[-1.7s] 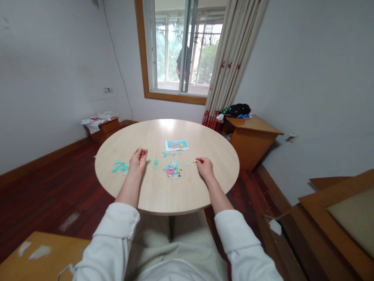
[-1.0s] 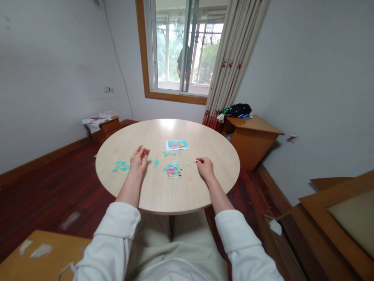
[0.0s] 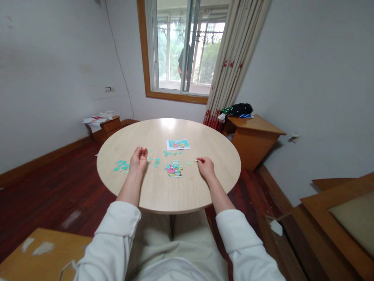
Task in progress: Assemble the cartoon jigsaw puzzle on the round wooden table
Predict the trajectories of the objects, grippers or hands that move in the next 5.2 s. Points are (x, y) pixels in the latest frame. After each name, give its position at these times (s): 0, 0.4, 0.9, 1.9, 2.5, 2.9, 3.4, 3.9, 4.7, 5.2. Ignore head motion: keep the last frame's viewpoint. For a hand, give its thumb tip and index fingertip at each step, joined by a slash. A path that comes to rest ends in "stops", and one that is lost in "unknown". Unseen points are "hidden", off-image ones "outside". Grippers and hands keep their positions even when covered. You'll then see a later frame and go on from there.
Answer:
left hand: (140, 147)/(138, 148) (141, 146)/(139, 148) (139, 147)/(139, 148) (137, 145)/(137, 151) (138, 145)/(138, 150) (137, 146)/(138, 148) (137, 145)/(139, 149) (137, 146)/(137, 149) (142, 147)/(142, 145) (156, 150)/(155, 146)

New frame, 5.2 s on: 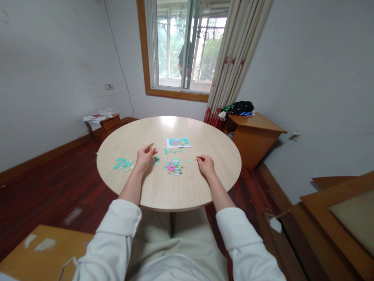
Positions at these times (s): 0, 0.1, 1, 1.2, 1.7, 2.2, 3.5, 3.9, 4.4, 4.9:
left hand: (156, 148)/(154, 144) (160, 151)/(158, 146) (162, 152)/(161, 148) (163, 152)/(161, 149) (163, 151)/(159, 151) (163, 153)/(158, 151) (162, 153)/(160, 151) stops
right hand: (199, 159)/(196, 158) (199, 159)/(196, 158) (199, 159)/(196, 158) (199, 159)/(196, 158) (200, 159)/(196, 158) (199, 160)/(196, 158) (173, 152)/(175, 153) (173, 154)/(176, 153) (174, 154)/(175, 153) (169, 154)/(168, 152)

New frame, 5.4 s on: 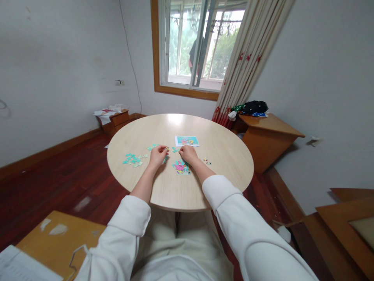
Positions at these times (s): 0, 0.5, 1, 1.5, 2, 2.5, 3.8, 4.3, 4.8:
yellow cartoon puzzle piece: (167, 148) (167, 148) (167, 149) (171, 149) (174, 151) (176, 152) (178, 155) stops
teal puzzle piece: (179, 151) (181, 148) (199, 148) (195, 151) (194, 153) (195, 154) (192, 156) stops
left hand: (170, 149)/(168, 149) (169, 149)/(168, 148) (170, 148)/(168, 149) (171, 148)/(168, 148) (175, 152)/(174, 148) (176, 152)/(175, 151) (179, 157)/(179, 154) stops
right hand: (180, 151)/(179, 153) (182, 151)/(180, 148) (198, 145)/(197, 148) (195, 151)/(196, 150) (193, 152)/(193, 152) (195, 154)/(192, 152) (192, 156)/(190, 155) stops

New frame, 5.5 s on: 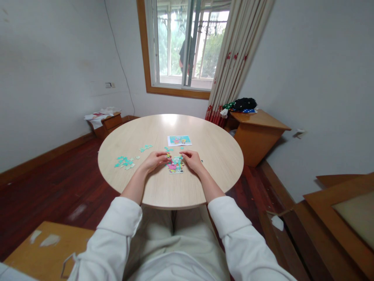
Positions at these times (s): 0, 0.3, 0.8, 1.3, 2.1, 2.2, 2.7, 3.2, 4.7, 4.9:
yellow cartoon puzzle piece: (169, 155) (168, 155) (168, 155) (157, 148) (156, 148) (157, 148) (162, 149) (172, 154) (184, 162) (184, 163)
teal puzzle piece: (181, 155) (182, 154) (182, 155) (188, 150) (186, 155) stops
left hand: (169, 158)/(169, 155) (169, 157)/(167, 155) (169, 155)/(167, 153) (156, 147)/(153, 147) (156, 147)/(153, 147) (157, 148)/(153, 147) (162, 149)/(160, 149) (171, 155)/(169, 156) stops
right hand: (182, 154)/(179, 154) (183, 154)/(180, 153) (184, 154)/(182, 153) (189, 149)/(189, 149) unknown

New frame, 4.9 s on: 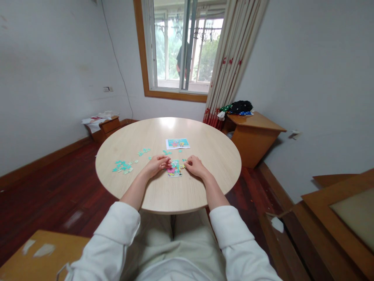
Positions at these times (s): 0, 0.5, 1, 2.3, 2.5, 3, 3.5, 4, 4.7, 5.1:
left hand: (170, 159)/(169, 160) (170, 159)/(169, 160) (170, 159)/(169, 160) (168, 158)/(167, 159) (168, 158)/(167, 159) (168, 158)/(167, 159) (168, 157)/(167, 158) (160, 150)/(160, 153) (146, 150)/(139, 156) (144, 151)/(137, 158)
right hand: (185, 163)/(187, 167) (186, 164)/(188, 168) (185, 164)/(187, 167) (185, 163)/(187, 166) (185, 163)/(187, 167) (184, 163)/(187, 166) (185, 163)/(187, 167) (196, 154)/(195, 157) (207, 154)/(204, 152) (195, 160)/(195, 158)

